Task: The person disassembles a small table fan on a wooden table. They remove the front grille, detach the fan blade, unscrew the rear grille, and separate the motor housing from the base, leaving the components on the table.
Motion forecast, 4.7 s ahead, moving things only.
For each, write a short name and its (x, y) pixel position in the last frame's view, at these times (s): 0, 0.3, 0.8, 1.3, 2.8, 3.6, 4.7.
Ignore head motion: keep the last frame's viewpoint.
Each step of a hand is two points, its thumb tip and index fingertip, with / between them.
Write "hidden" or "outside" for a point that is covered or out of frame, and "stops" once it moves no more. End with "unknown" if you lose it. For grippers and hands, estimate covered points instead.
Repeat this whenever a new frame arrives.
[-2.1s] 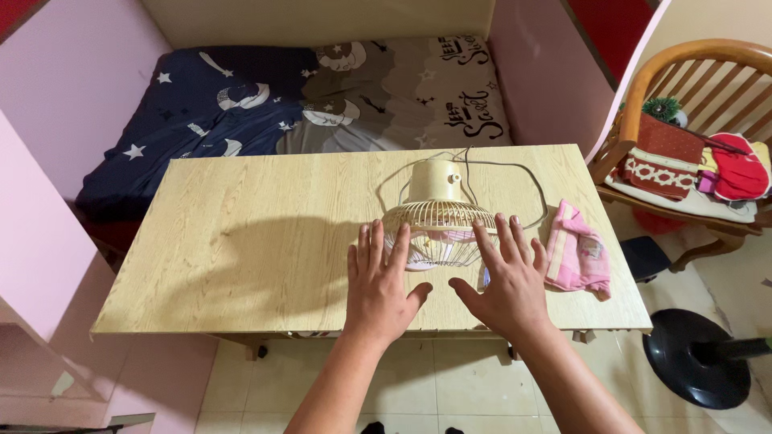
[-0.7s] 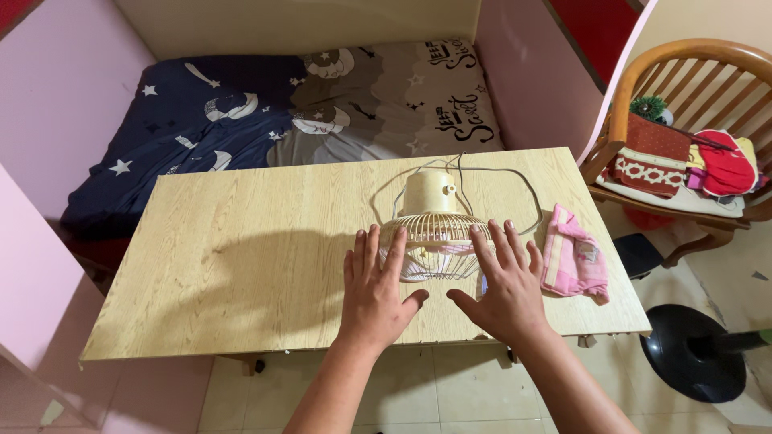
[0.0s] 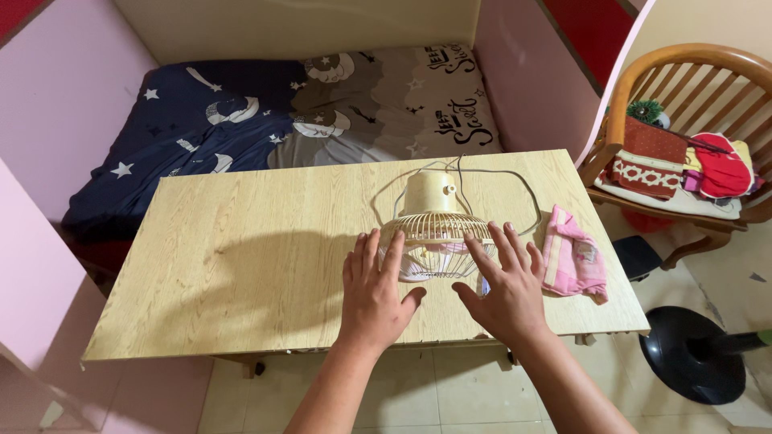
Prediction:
round wire front grille: (434, 262) (434, 262) (434, 262) (422, 257) (426, 264) (442, 268) (474, 256)
left hand: (422, 290)/(396, 231) (422, 279)/(410, 252) (447, 273)/(430, 257) (448, 263)/(424, 252) (409, 249)/(401, 238) (398, 248)/(400, 243) (447, 249)/(445, 249)
right hand: (457, 286)/(468, 235) (474, 256)/(477, 236) (454, 254)/(453, 227) (449, 248)/(446, 225) (467, 267)/(470, 228) (425, 290)/(450, 254) (448, 277)/(451, 272)

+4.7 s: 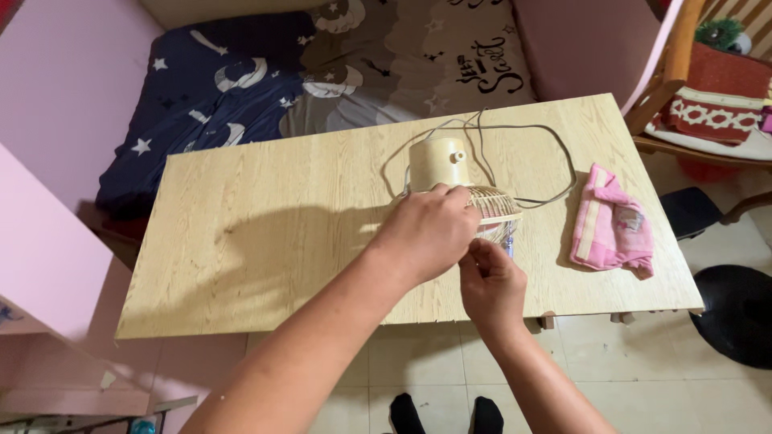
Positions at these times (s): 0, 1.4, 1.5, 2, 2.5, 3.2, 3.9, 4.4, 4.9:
cream and pink table fan: (446, 187) (432, 192) (431, 192) (463, 194) (434, 202) stops
round wire front grille: (492, 233) (490, 247) (495, 243) (464, 256) (436, 285) (360, 304) (317, 265) (315, 264) (306, 262)
left hand: (459, 227)/(457, 226) (519, 201)/(517, 205) (512, 205)/(510, 202) (461, 210)/(452, 178) (389, 287)/(394, 285) (289, 302)/(296, 299) (271, 257)/(272, 259) (291, 257)/(282, 257) (310, 245)/(290, 225)
right hand: (464, 253)/(468, 248) (466, 262)/(465, 258) (465, 259)/(466, 251) (467, 260)/(471, 249) (469, 263)/(472, 252) (437, 287)/(438, 269) (353, 264)/(367, 254) (343, 280)/(361, 254) (403, 266)/(414, 249)

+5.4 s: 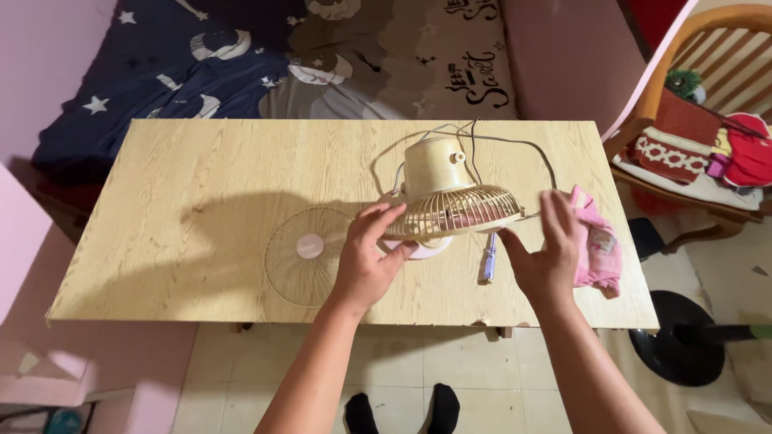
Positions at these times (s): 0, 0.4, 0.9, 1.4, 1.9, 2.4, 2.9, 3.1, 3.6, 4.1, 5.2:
cream and pink table fan: (445, 203) (447, 196) (447, 196) (432, 194) (417, 199) (437, 195) (455, 217) (460, 220) (456, 217) (461, 225) (457, 230)
left hand: (413, 245)/(401, 204) (397, 214)/(399, 191) (389, 169)/(387, 159) (367, 170)/(346, 160) (423, 210)/(390, 202) (442, 185)/(424, 183) (453, 222)/(441, 189) (460, 219)/(449, 195) (460, 222)/(443, 202) (464, 208)/(452, 214) (460, 215)/(458, 213)
right hand: (506, 231)/(544, 196) (511, 219)/(515, 205) (516, 178)/(522, 167) (499, 179)/(497, 178) (477, 182)/(487, 184) (495, 170)/(498, 187) (503, 208)/(503, 221) (509, 212)/(508, 230) (514, 205)/(525, 201) (485, 215)/(498, 212) (485, 216)/(493, 218)

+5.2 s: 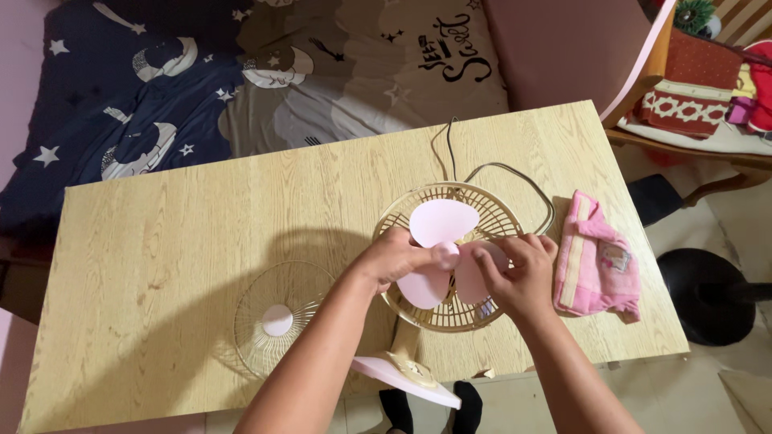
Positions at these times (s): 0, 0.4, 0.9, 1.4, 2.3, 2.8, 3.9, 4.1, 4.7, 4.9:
cream and pink table fan: (448, 259) (449, 264) (442, 263) (445, 267) (437, 261) (436, 252) (434, 261) (435, 253) (420, 256) (419, 257)
left hand: (446, 254)/(445, 244) (447, 239)/(440, 252) (442, 243)/(436, 248) (438, 253)/(429, 259) (443, 254)/(441, 240) (436, 242)/(429, 248) (429, 260)/(430, 249) (435, 257)/(431, 247) (412, 260)/(423, 230) (415, 250)/(422, 235)
right hand: (475, 253)/(486, 251) (465, 261)/(476, 251) (461, 265)/(468, 255) (468, 261)/(470, 258) (473, 267)/(487, 227) (474, 273)/(477, 252) (481, 270)/(474, 261) (484, 266)/(477, 258) (468, 256)/(463, 253) (468, 256)/(466, 261)

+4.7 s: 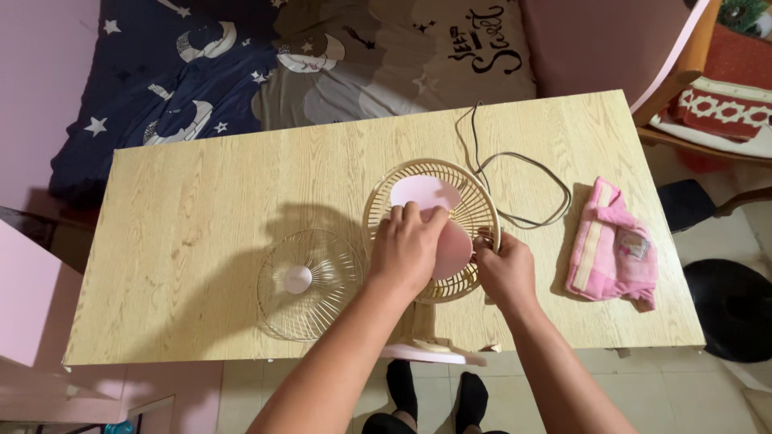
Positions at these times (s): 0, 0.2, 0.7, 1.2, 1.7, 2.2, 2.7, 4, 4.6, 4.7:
cream and pink table fan: (433, 235) (432, 236) (435, 239) (434, 238) (437, 239) (443, 210) (418, 202) (429, 215) (420, 217) (419, 218)
left hand: (425, 237)/(437, 209) (428, 228)/(436, 214) (429, 248)/(439, 216) (393, 226)/(368, 210) (383, 263)/(384, 257) (382, 218)/(385, 209) (377, 202)/(377, 192) (379, 204)/(379, 190) (386, 209)/(382, 194) (379, 209)/(378, 197)
right hand: (479, 238)/(475, 236) (480, 239)/(478, 244) (488, 249)/(482, 243) (489, 237)/(486, 242) (492, 238)/(490, 239) (499, 217)/(502, 211) (429, 252)/(447, 210) (454, 249)/(448, 254) stops

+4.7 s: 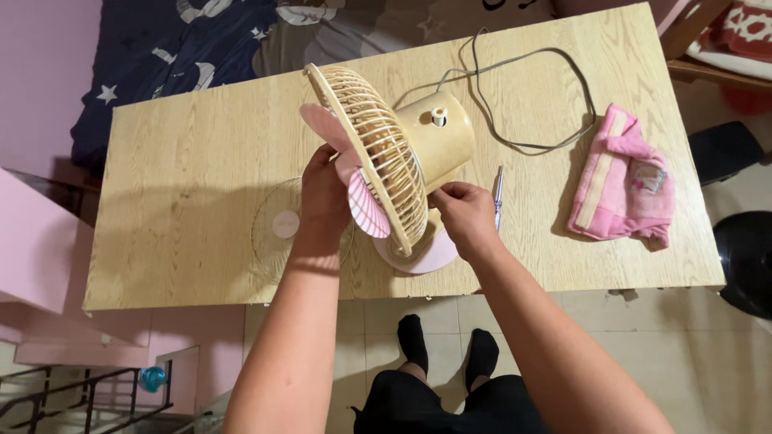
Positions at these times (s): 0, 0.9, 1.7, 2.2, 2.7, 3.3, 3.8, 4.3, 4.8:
cream and pink table fan: (396, 160) (407, 155) (410, 144) (409, 146) (407, 142) (407, 140) (408, 146) (405, 148) (411, 149)
left hand: (349, 150)/(351, 139) (348, 214)/(377, 195) (367, 198)/(380, 179) (364, 198)/(380, 178) (364, 197)/(380, 179) (364, 200)/(378, 180) (362, 197)/(378, 178) (363, 203)/(378, 186) (365, 201)/(382, 182)
right hand: (432, 194)/(429, 200) (427, 194)/(424, 192) (430, 189)/(431, 196) (428, 206)/(425, 184) (422, 192)/(421, 199) (427, 182)/(421, 188) (451, 183)/(428, 201) (415, 199)/(424, 191) (428, 185)/(430, 199)

